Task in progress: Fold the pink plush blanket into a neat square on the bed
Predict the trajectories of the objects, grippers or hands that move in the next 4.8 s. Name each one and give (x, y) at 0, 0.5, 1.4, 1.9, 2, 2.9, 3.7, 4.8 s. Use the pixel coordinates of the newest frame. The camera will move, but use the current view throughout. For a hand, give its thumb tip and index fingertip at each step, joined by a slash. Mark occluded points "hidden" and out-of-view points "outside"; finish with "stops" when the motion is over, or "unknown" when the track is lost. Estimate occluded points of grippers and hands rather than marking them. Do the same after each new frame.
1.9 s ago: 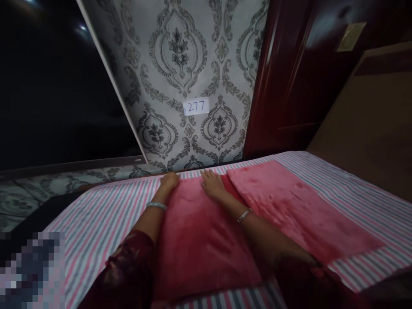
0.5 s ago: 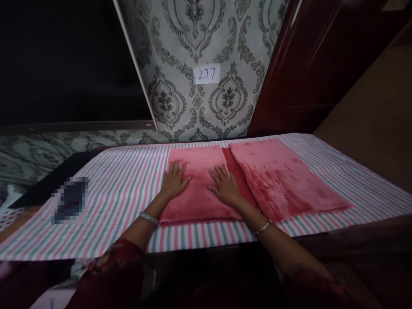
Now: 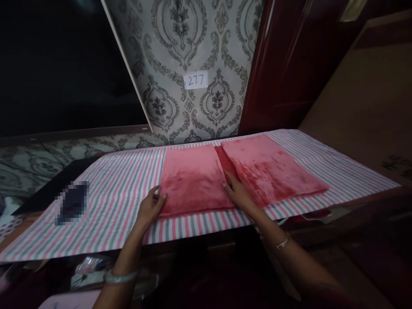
left hand: (165, 192)/(159, 185) (166, 195)/(159, 186) (169, 198)/(159, 188) (174, 206)/(164, 190) (178, 211)/(165, 190) (160, 218)/(166, 196) (186, 163)/(188, 156) (209, 144)/(206, 147)
right hand: (225, 184)/(226, 171) (224, 188)/(222, 172) (227, 192)/(221, 179) (226, 192)/(224, 178) (226, 190)/(224, 176) (228, 190)/(223, 179) (210, 189)/(209, 171) (222, 186)/(221, 171)

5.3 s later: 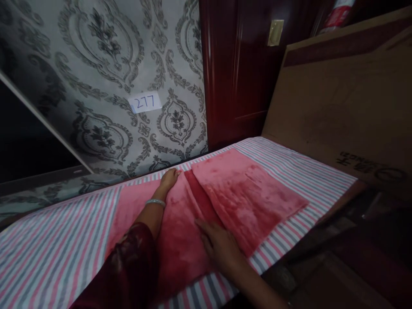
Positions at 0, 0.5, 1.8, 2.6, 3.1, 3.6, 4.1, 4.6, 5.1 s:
pink plush blanket: (205, 208) (207, 212) (207, 212) (206, 211) (210, 209) (231, 186) (234, 195) (239, 199) (237, 194)
left hand: (180, 172)/(179, 175) (205, 168)/(204, 158) unknown
right hand: (205, 236)/(194, 221) (226, 219)/(221, 197) (194, 279)/(189, 236) (143, 296)/(123, 256) (146, 265)/(130, 227) (274, 178)/(268, 172) (285, 180)/(273, 180) (294, 181)/(290, 178) (287, 186)/(282, 177)

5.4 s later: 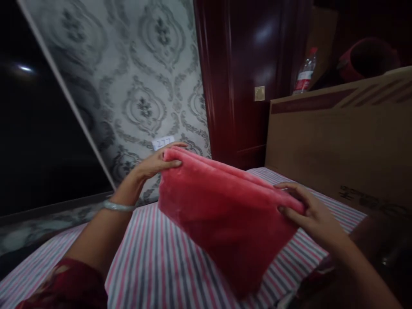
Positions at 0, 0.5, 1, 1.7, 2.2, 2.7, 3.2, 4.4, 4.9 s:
pink plush blanket: (229, 216) (156, 255) (163, 267) (164, 271) stops
left hand: (184, 163)/(186, 146) (68, 212)/(78, 201) outside (145, 245)/(140, 227) (150, 234)/(139, 228) (149, 234)/(138, 229) (162, 284)/(160, 252) (178, 245)/(178, 227) (146, 245)/(147, 227)
right hand: (280, 203)/(274, 188) (204, 183)/(193, 171) (221, 276)/(205, 268) (175, 229)/(176, 213) (182, 221)/(185, 213) (182, 222)/(185, 213) (176, 241)/(174, 227) (185, 242)/(185, 226) (183, 236)/(182, 222)

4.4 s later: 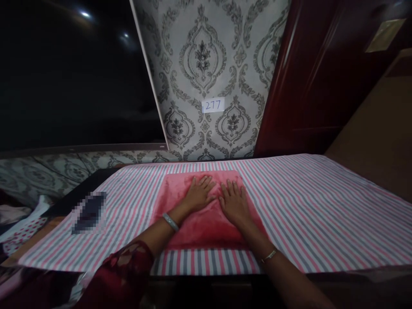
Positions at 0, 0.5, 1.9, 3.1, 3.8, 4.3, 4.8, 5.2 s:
pink plush blanket: (207, 209) (207, 209) (207, 206) (206, 208) (210, 191) (210, 205) (212, 202) (212, 202)
left hand: (216, 196)/(216, 183) (192, 187)/(191, 176) (165, 213)/(160, 204) (168, 210)/(163, 203) (157, 175)/(158, 160) (173, 210)/(171, 196) (204, 213)/(201, 195) unknown
right hand: (222, 196)/(223, 184) (222, 191)/(221, 180) (251, 205)/(251, 195) (251, 211)/(245, 210) (276, 172)/(270, 160) (255, 212)/(252, 196) (225, 210)/(224, 192) (224, 215)/(223, 198)

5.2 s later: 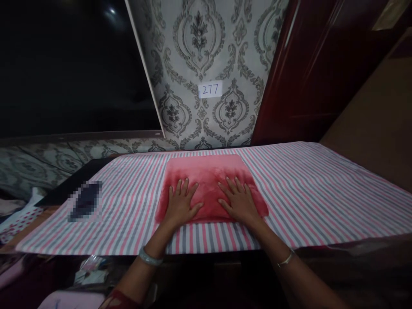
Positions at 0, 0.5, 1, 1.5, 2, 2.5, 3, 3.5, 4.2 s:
right hand: (219, 200)/(218, 184) (206, 191)/(205, 176) (205, 195)/(204, 180) (210, 187)/(202, 178) (216, 160)/(214, 156) (218, 192)/(215, 176) (222, 194)/(221, 179) (255, 198)/(254, 186) (262, 206)/(261, 187)

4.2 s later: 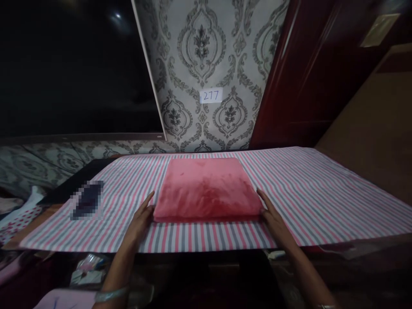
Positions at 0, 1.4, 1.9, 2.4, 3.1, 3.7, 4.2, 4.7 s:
pink plush blanket: (207, 189) (206, 199) stops
right hand: (260, 208)/(259, 189) (235, 155)/(238, 162) (230, 166)/(233, 167) (226, 160)/(229, 154) (216, 169)/(217, 165) (214, 170)/(217, 163) (223, 183)/(223, 174) (227, 203)/(225, 185)

